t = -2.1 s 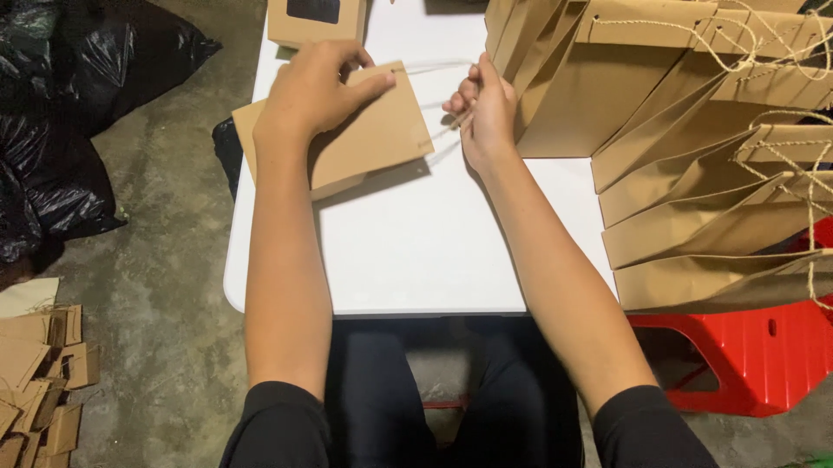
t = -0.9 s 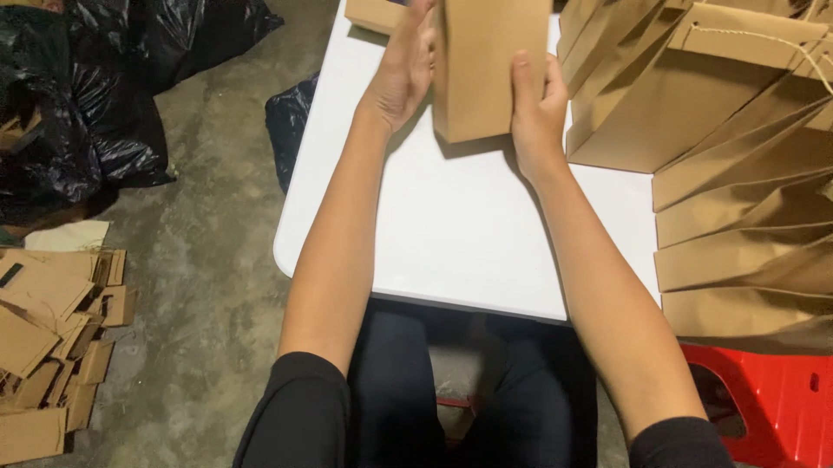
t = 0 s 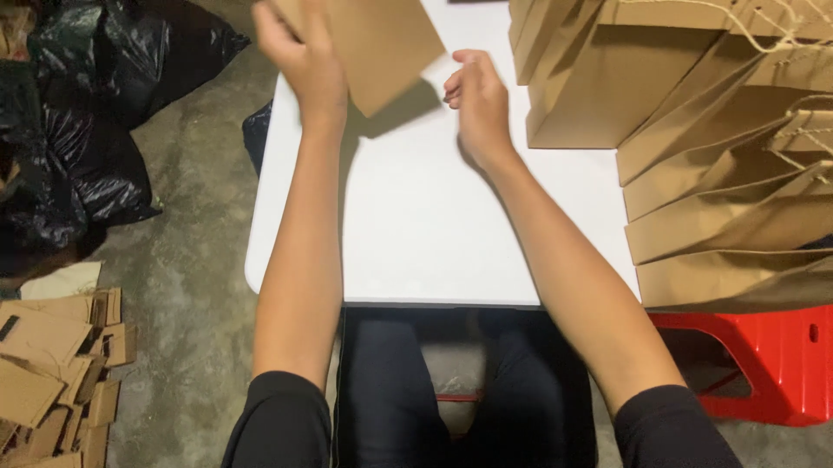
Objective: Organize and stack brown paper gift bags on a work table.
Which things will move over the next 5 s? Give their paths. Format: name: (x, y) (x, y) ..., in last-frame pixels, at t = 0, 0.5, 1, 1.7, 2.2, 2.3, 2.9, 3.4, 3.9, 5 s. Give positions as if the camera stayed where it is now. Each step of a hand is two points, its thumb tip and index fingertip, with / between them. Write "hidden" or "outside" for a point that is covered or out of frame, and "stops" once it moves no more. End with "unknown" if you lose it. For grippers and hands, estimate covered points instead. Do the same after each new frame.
brown paper gift bag with twine handles: (371, 39) (593, 138) (609, 125) (610, 116) (615, 112) (617, 113) (624, 117) stops
left hand: outside/(301, 3) (523, 125)/(519, 91) (565, 147)/(545, 83) (540, 179)/(551, 63) (546, 170)/(555, 73) (545, 173)/(558, 75) (551, 183)/(562, 76) (453, 34)/(416, 9) (389, 38)/outside (364, 44)/outside
right hand: (473, 59)/(451, 61) (339, 191)/(331, 150) (340, 191)/(333, 157) (342, 188)/(335, 156) (342, 188)/(334, 155) (342, 188)/(334, 156) (345, 186)/(336, 155) (359, 177)/(335, 146) (354, 165)/(346, 143) (373, 145)/(363, 139)

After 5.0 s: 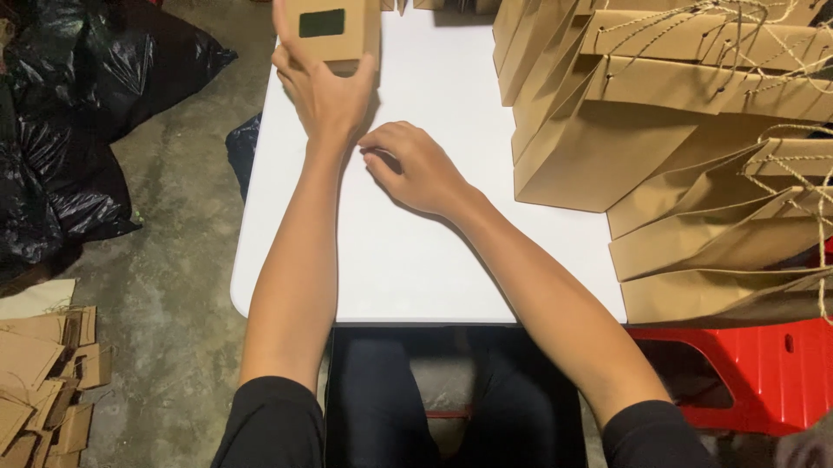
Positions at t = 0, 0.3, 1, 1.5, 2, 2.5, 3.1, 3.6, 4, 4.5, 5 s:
brown paper gift bag with window and twine handles: (331, 26) (329, 19) (426, 34) (397, 56) (417, 71) (425, 96) (439, 98) (440, 101) (433, 97) (406, 102) (421, 112)
left hand: (360, 60)/(273, 3) (365, 57)/(253, 13) (412, 111)/outside (356, 63)/(355, 62) (383, 69)/(384, 60) (404, 85)/(393, 96) (415, 94)/(396, 94) (413, 91)/(400, 95) (402, 80)/(382, 103) (395, 53)/(399, 62) (412, 62)/(419, 108)
right hand: (370, 157)/(360, 152) (384, 119)/(410, 65) (429, 99)/(441, 71) (413, 96)/(455, 42) (453, 83)/(501, 42) (469, 81)/(496, 64) (483, 84)/(516, 96) (480, 79)/(507, 61) (506, 79)/(484, 63) (434, 93)/(425, 87) (442, 92)/(443, 67)

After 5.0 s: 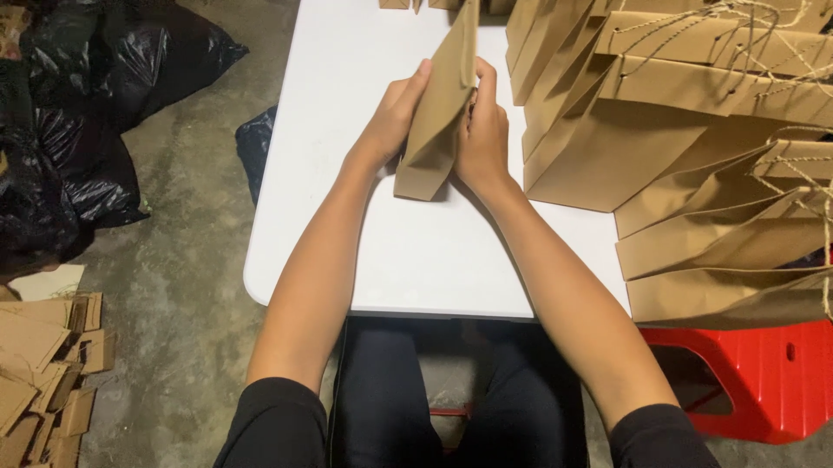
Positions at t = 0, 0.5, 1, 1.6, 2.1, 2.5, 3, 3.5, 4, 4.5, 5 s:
brown paper gift bag with window and twine handles: (439, 110) (413, 106) (375, 136) (392, 144) (400, 144) (383, 94) (431, 69) (421, 72) (423, 67) (374, 57) (389, 61)
left hand: (431, 62)/(435, 107) (389, 35)/(432, 86) (294, 30)/outside (324, 23)/(409, 25) (291, 18)/(371, 16) (340, 82)/(341, 20) (392, 54)/outside (412, 76)/(367, 39) (410, 45)/(389, 39) (432, 100)/(436, 79) (433, 95)/(441, 85)
right hand: (459, 92)/(460, 67) (454, 96)/(438, 88) (471, 93)/(458, 85) (465, 83)/(458, 90) (461, 93)/(449, 80) (495, 108)/(466, 57) (455, 88)/(466, 81) (457, 90)/(474, 66) (458, 95)/(479, 49) (458, 102)/(449, 91) (464, 98)/(466, 97)

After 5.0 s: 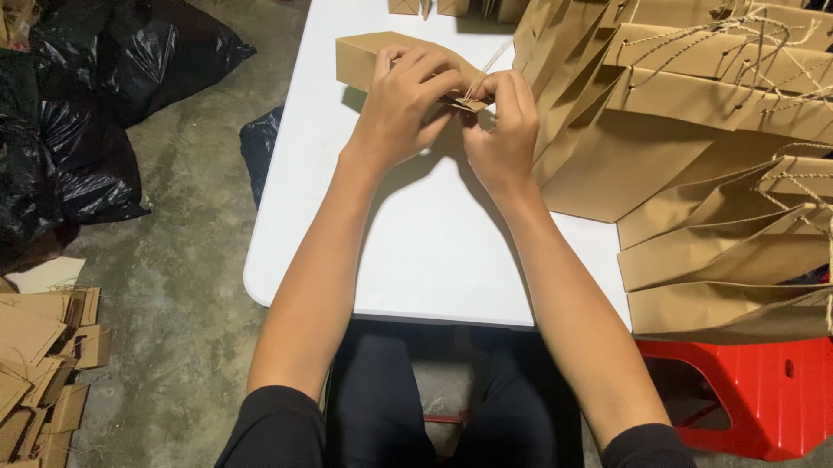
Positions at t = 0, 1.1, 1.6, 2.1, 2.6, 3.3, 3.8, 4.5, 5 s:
brown paper gift bag with window and twine handles: (404, 68) (402, 61) (403, 60) (402, 60) (402, 62) (409, 62) (426, 66) (434, 69) (441, 60)
left hand: (446, 102)/(455, 93) (436, 84)/(447, 82) (437, 107)/(456, 109) (426, 112)/(440, 108) (402, 132)/(434, 110) (410, 120)/(434, 85) (439, 105)/(417, 29) (429, 89)/(387, 26) (442, 90)/(395, 35)
right hand: (477, 106)/(479, 105) (486, 116)/(481, 115) (476, 118)/(484, 127) (435, 130)/(455, 144) (421, 149)/(462, 158) (437, 118)/(463, 146) (438, 117)/(431, 134) (438, 122)/(438, 141) (452, 128)/(453, 153)

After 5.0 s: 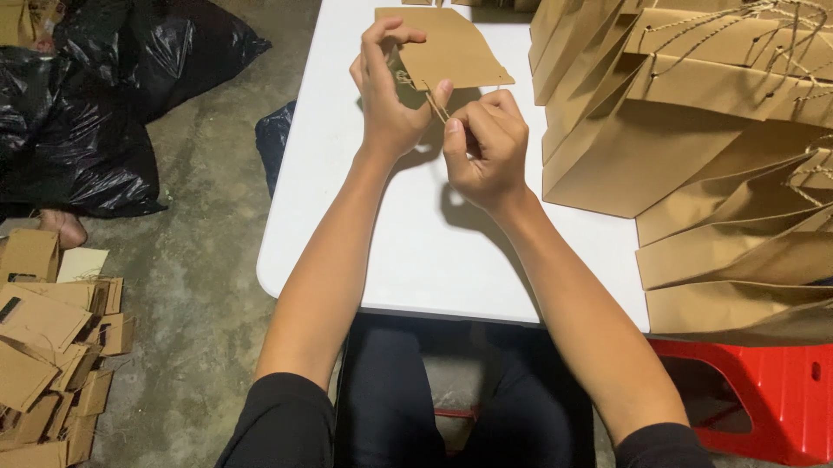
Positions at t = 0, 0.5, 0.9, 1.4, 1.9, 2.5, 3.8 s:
brown paper gift bag with window and twine handles: (449, 49) (477, 52) (486, 61) (481, 67) (466, 65) (412, 95) (450, 53)
left hand: (450, 81)/(402, 24) (462, 83)/(418, 30) (452, 81)/(443, 91) (436, 74)/(435, 79) (394, 50)/(399, 43) (331, 20)/(331, 13) (439, 79)/(444, 55)
right hand: (459, 120)/(461, 146) (473, 108)/(497, 158) (413, 143)/(421, 146) (426, 156)/(439, 175) (423, 144)/(415, 152) (421, 161)/(443, 56) (430, 117)/(489, 50)

